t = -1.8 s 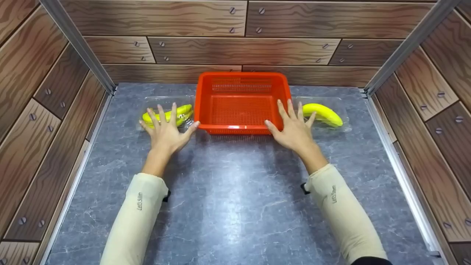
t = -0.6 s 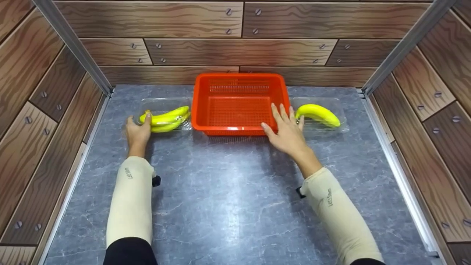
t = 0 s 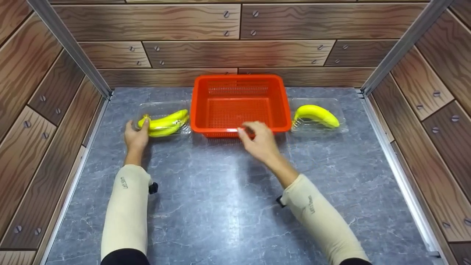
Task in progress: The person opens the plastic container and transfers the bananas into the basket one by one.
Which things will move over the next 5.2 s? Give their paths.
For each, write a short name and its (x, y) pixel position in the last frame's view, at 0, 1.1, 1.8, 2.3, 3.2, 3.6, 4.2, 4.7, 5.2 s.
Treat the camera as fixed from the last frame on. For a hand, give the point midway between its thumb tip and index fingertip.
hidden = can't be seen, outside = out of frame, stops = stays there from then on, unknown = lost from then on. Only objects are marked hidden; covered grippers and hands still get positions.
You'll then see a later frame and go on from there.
clear plastic clamshell container: (165, 119) (166, 133) (164, 134) (165, 138) (170, 153) (177, 159) (198, 160) (213, 158) (219, 156)
bunch of yellow bananas: (165, 125) (167, 139) (166, 140) (166, 144) (170, 158) (176, 165) (196, 166) (212, 163) (217, 161)
left hand: (149, 124) (151, 136) (152, 138) (152, 142) (157, 157) (164, 163) (183, 162) (200, 160) (206, 158)
right hand: (246, 131) (199, 138) (197, 137) (197, 140) (205, 151) (213, 156) (232, 158) (247, 156) (253, 155)

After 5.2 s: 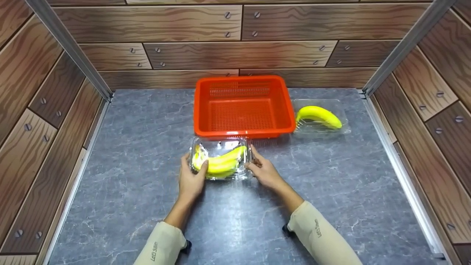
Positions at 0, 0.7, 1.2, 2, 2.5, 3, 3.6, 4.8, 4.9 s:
clear plastic clamshell container: (221, 158) (224, 151) (225, 150) (224, 153) (228, 157) stops
left hand: (208, 160) (210, 153) (210, 152) (211, 154) (212, 164) (213, 168) stops
right hand: (255, 157) (258, 148) (259, 144) (256, 147) (259, 153) (260, 153) (244, 162) (229, 164) (229, 163)

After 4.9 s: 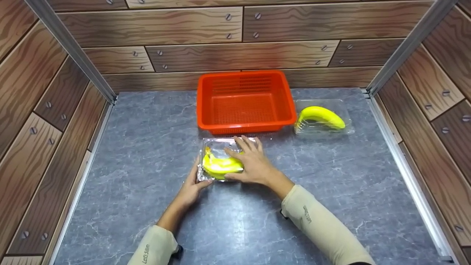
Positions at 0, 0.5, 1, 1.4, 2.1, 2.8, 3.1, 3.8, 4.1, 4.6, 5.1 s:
right hand: (232, 165) (232, 164) (232, 164) (232, 164) (232, 164) (232, 165) (232, 162) (232, 163) (234, 165) (237, 164) (243, 167)

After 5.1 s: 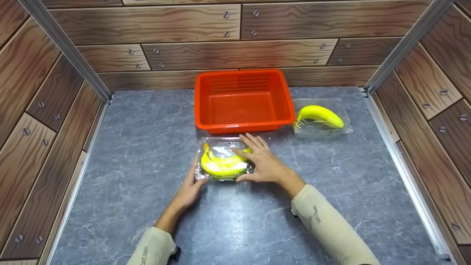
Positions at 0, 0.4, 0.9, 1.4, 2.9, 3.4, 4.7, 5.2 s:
right hand: (241, 167) (240, 167) (240, 166) (240, 164) (246, 152) (251, 143) (253, 107) (258, 117)

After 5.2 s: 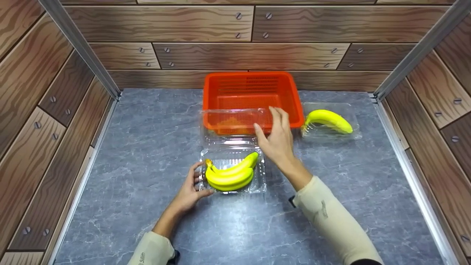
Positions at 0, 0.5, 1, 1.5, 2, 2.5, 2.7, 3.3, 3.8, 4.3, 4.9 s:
bunch of yellow bananas: (231, 177) (231, 177) (229, 178) (228, 178) (227, 177) (227, 177) (226, 177) (229, 166) (237, 149) (252, 132) (280, 98)
right hand: (267, 120) (244, 166) (238, 180) (233, 181) (233, 182) (232, 181) (232, 181) (235, 171) (245, 156) (262, 141) (286, 107)

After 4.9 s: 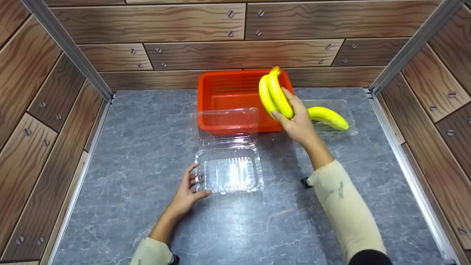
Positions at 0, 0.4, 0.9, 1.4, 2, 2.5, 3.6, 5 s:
clear plastic clamshell container: (228, 160) (228, 160) (228, 160) (228, 161) (228, 160) (228, 160) (208, 163) (166, 157)
bunch of yellow bananas: (274, 97) (264, 92) (257, 99) (257, 103) (256, 107) (261, 110) stops
left hand: (213, 180) (213, 180) (213, 180) (213, 180) (213, 180) (213, 180) (196, 183) (151, 161)
right hand: (282, 106) (271, 99) (262, 106) (262, 111) (265, 106) (269, 143) (246, 174) (204, 158)

